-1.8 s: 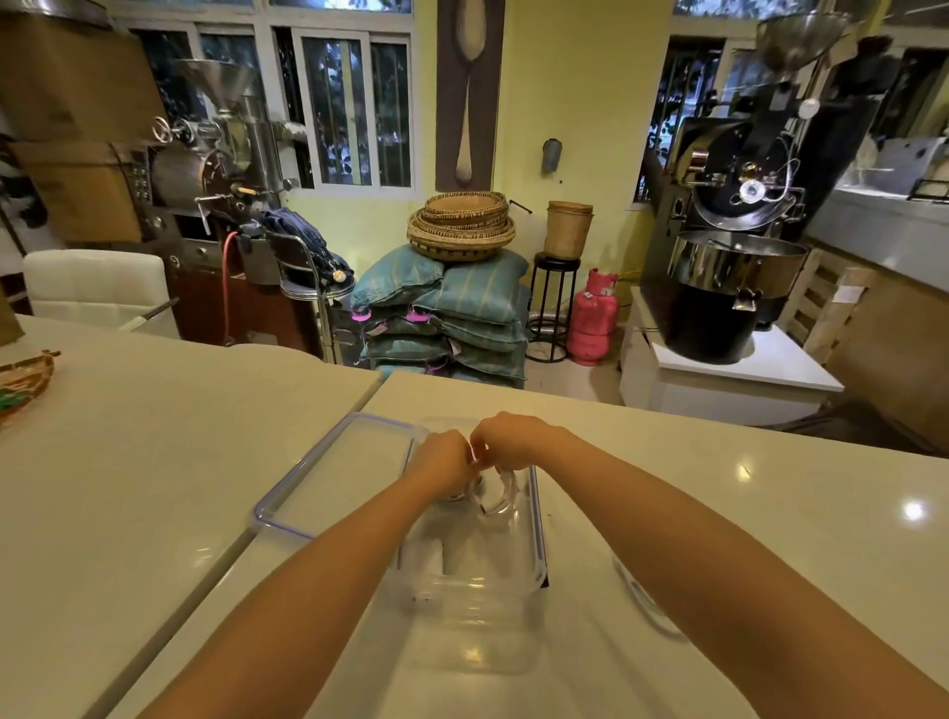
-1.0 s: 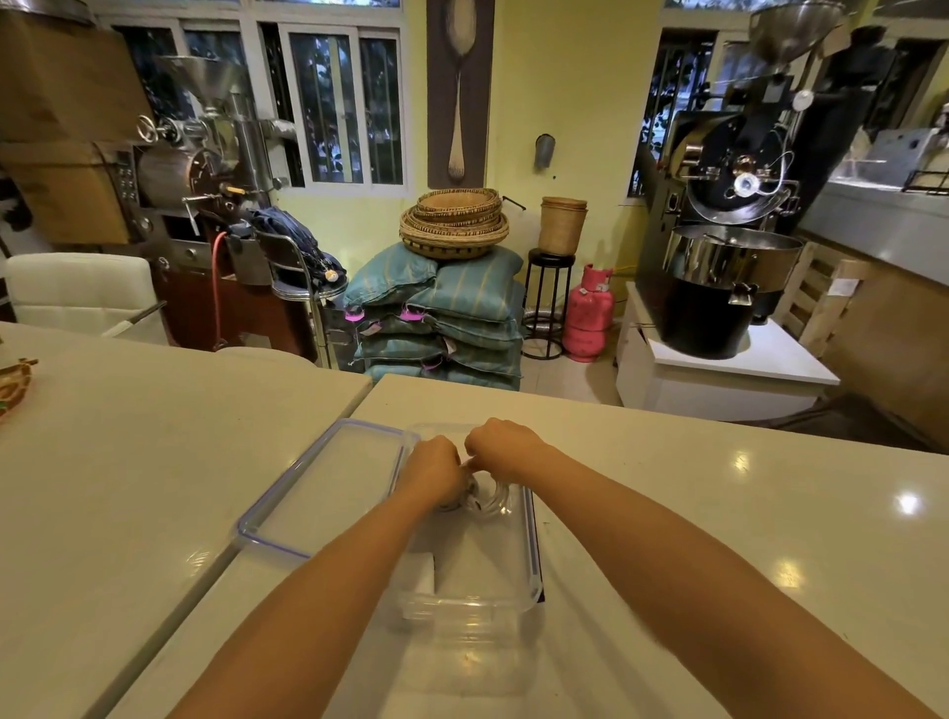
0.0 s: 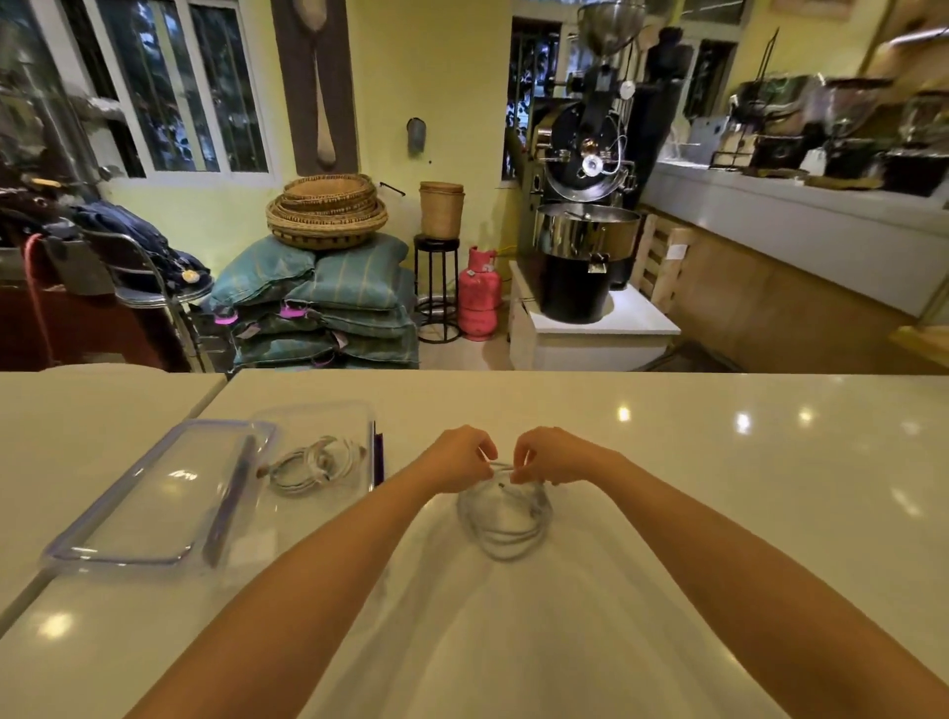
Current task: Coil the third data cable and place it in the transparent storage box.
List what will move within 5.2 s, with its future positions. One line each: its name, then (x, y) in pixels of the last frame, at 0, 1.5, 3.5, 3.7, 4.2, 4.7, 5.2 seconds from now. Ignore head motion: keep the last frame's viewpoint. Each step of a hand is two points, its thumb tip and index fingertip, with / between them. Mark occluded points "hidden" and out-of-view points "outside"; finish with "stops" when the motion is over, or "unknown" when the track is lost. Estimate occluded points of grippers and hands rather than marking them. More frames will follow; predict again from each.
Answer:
light grey data cable: (504, 510) (507, 396) (569, 440) (573, 442) (594, 399) (607, 389) (567, 356)
left hand: (491, 469)/(494, 454) (504, 273)/(526, 274) (515, 248)/(526, 263) (536, 224)/(549, 239) (478, 322)/(475, 338) (539, 393)/(532, 401) (559, 276)/(579, 297)
right hand: (507, 480)/(516, 469) (540, 352)/(550, 354) (544, 391)/(531, 398) (542, 394)/(526, 401) (555, 326)/(557, 337) (568, 329)/(558, 320) (510, 336)/(497, 338)

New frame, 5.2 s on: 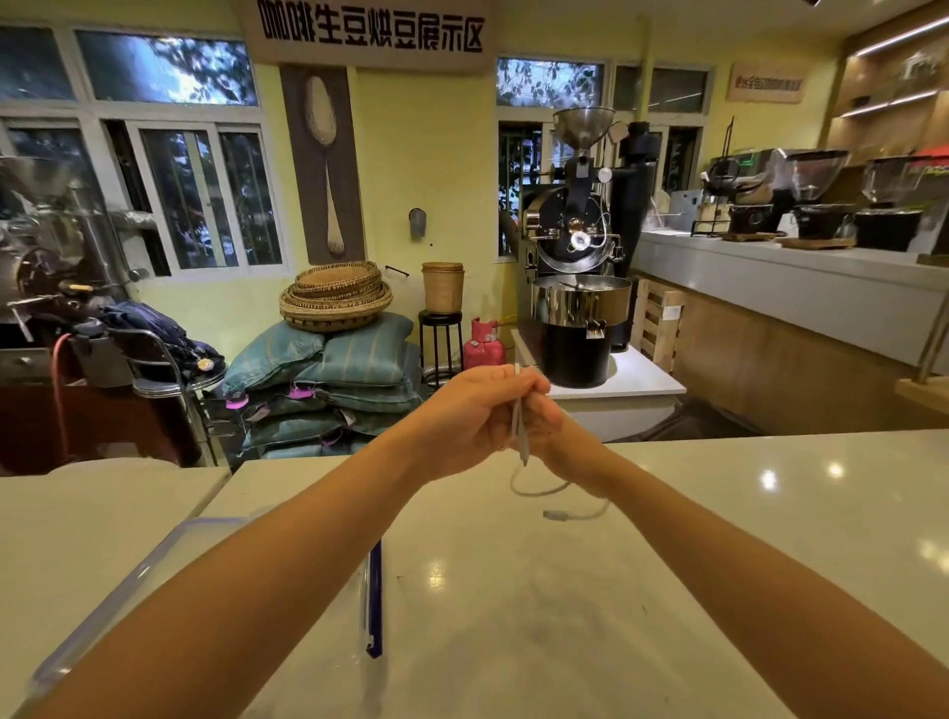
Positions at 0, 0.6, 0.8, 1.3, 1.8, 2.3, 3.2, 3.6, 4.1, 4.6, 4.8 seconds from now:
light grey data cable: (534, 460) (513, 542) (535, 535) (531, 405) (526, 421) (495, 383) (471, 413) (463, 398) (477, 405) (509, 429) (490, 437)
left hand: (532, 373)/(551, 393) (509, 349)/(513, 370) (494, 382)/(492, 388) (489, 443)/(485, 469) (507, 402)/(508, 427) (475, 330)/(488, 340) (453, 333)/(475, 337) (435, 322)/(459, 318) (446, 322)/(471, 322) (509, 337)/(514, 354) (476, 318)/(491, 335)
right hand: (496, 425)/(484, 428) (478, 447)/(460, 451) (496, 454)/(482, 464) (567, 356)/(559, 360) (519, 385)/(501, 368) (463, 422)/(469, 422) (481, 440)/(462, 431) (488, 457)/(487, 443) (513, 441)/(504, 461) (542, 428)/(527, 432) (483, 463)/(474, 462)

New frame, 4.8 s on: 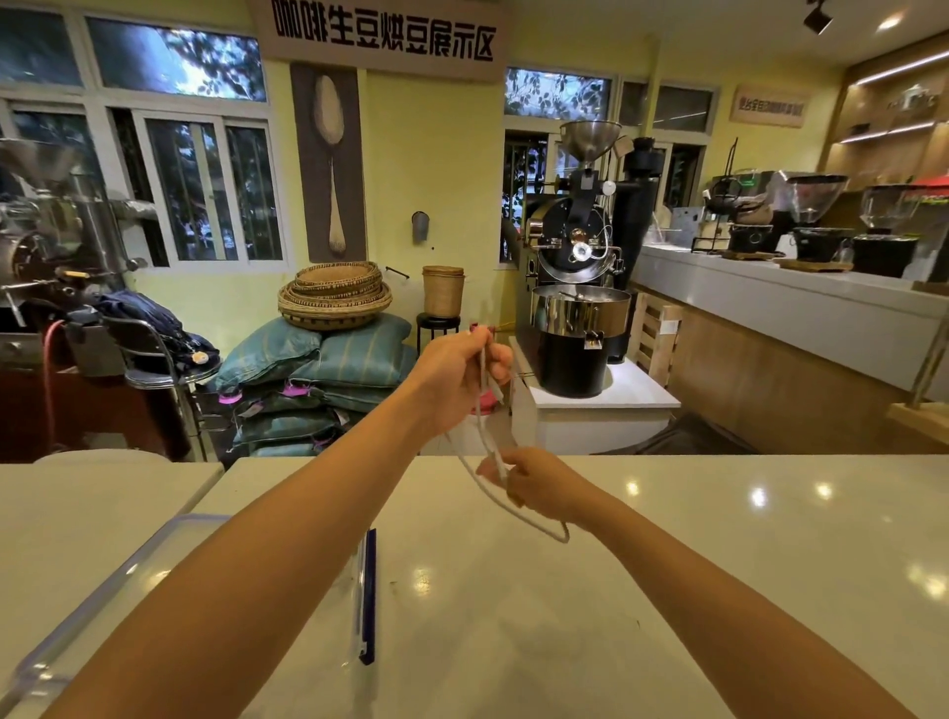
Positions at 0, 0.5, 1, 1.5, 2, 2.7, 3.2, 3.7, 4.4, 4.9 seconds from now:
light grey data cable: (492, 445) (445, 440) (530, 432) (541, 454) (511, 407) (478, 408) (506, 428) (489, 399) (495, 406) (508, 419)
left hand: (484, 325)/(499, 342) (447, 323)/(453, 339) (482, 405)/(465, 416) (506, 461)/(487, 477) (516, 370)/(512, 395) (495, 346)/(495, 368) (466, 424)/(452, 447) (492, 390)/(489, 430) (496, 355)/(508, 390) (511, 354)/(527, 388)
right hand: (484, 471)/(474, 469) (473, 478)/(462, 479) (558, 403)/(543, 411) (547, 428)/(543, 427) (490, 445)/(471, 430) (457, 441)/(438, 453) (530, 421)/(525, 421) (529, 395)/(504, 367) (497, 384)/(498, 380) (505, 408)/(497, 384)

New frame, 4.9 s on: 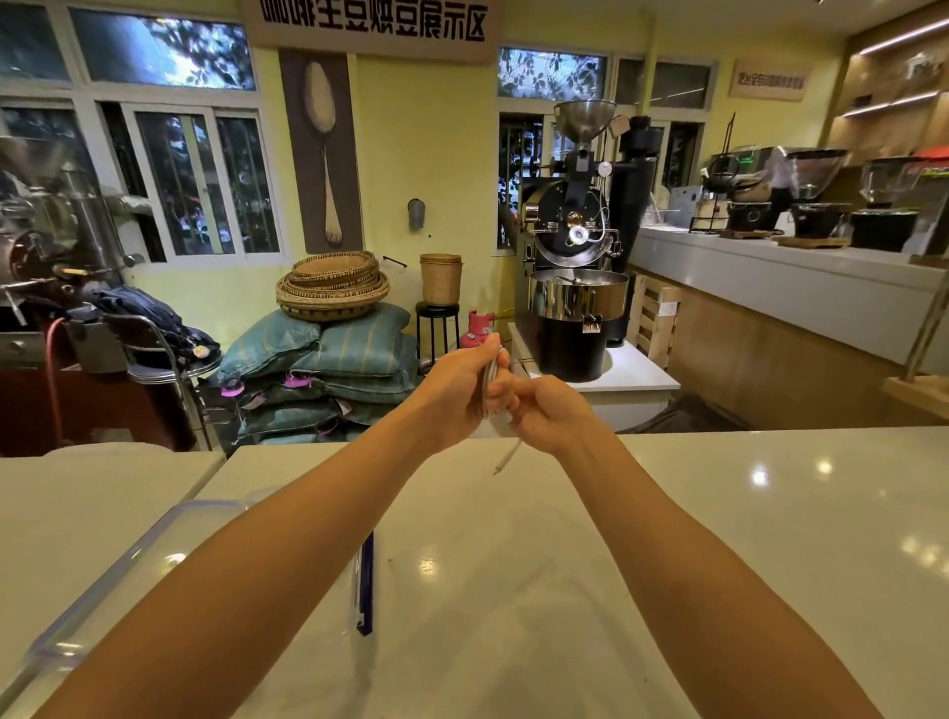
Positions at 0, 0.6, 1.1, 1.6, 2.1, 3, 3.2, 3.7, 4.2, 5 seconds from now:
light grey data cable: (495, 397) (488, 400) (469, 384) (462, 392) (459, 374) (463, 400) (459, 408) (462, 409) (468, 417) (453, 429)
left hand: (497, 334)/(512, 366) (501, 345)/(510, 382) (484, 314)/(499, 350) (471, 313)/(487, 342) (471, 329)/(477, 361) (472, 387)/(481, 401) (464, 376)/(482, 395) (457, 365)/(478, 390) (453, 369)/(487, 382) (444, 384)/(476, 393)
right hand: (493, 387)/(485, 364) (493, 378)/(482, 380) (474, 370)/(471, 372) (449, 428)/(430, 417) (467, 427)/(451, 429) (464, 359)/(444, 369) (470, 362)/(464, 373) (482, 404)/(462, 400) (468, 398)/(451, 394) (449, 408)/(450, 405)

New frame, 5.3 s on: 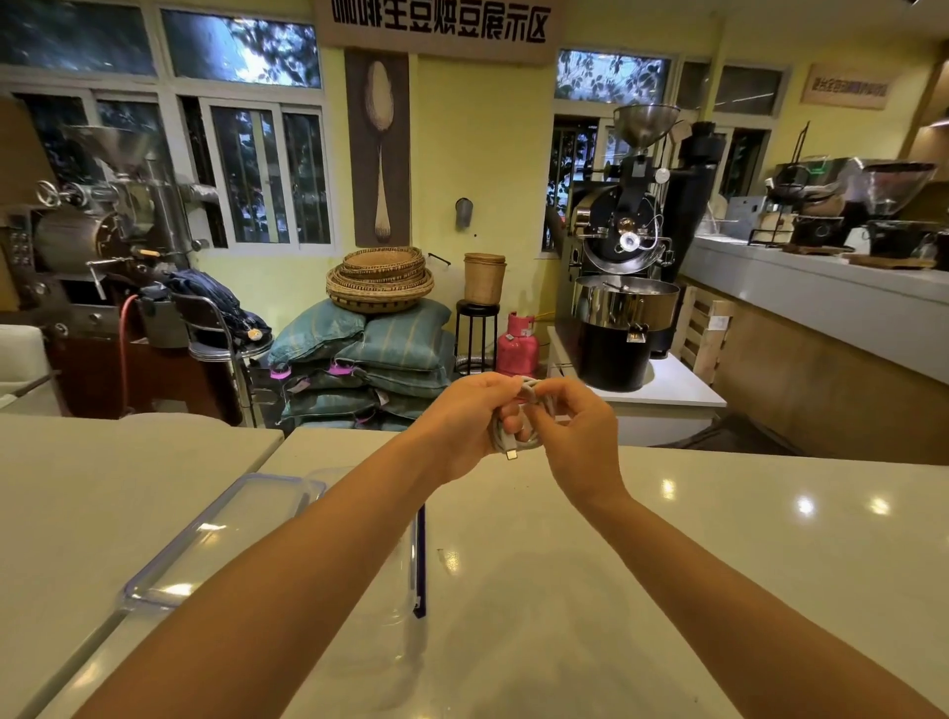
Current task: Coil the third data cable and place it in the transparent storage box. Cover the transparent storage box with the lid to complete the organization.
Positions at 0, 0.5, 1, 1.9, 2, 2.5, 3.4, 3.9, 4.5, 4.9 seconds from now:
light grey data cable: (517, 418) (481, 428) (399, 466) (371, 581) stops
clear lid with blue rim: (222, 543) (222, 543) (222, 543) (222, 543) (222, 543) (222, 543) (236, 544) (198, 531) (286, 506) (337, 543)
left hand: (520, 378)/(539, 392) (484, 391)/(487, 405) (393, 446)/(372, 466) (354, 562)/(339, 585) (353, 572)/(340, 577) (283, 500)/(299, 491) (162, 572)/(167, 565) (113, 575)/(115, 560) (218, 538)/(233, 533) (261, 591)/(281, 591)
right hand: (522, 394)/(526, 382) (491, 411)/(496, 396) (404, 445)/(401, 427) (375, 554)/(374, 549) (372, 553)/(375, 546) (345, 536)/(339, 509) (201, 572)/(268, 540) (225, 549)/(234, 536) (331, 535)/(341, 505) (380, 577)/(382, 547)

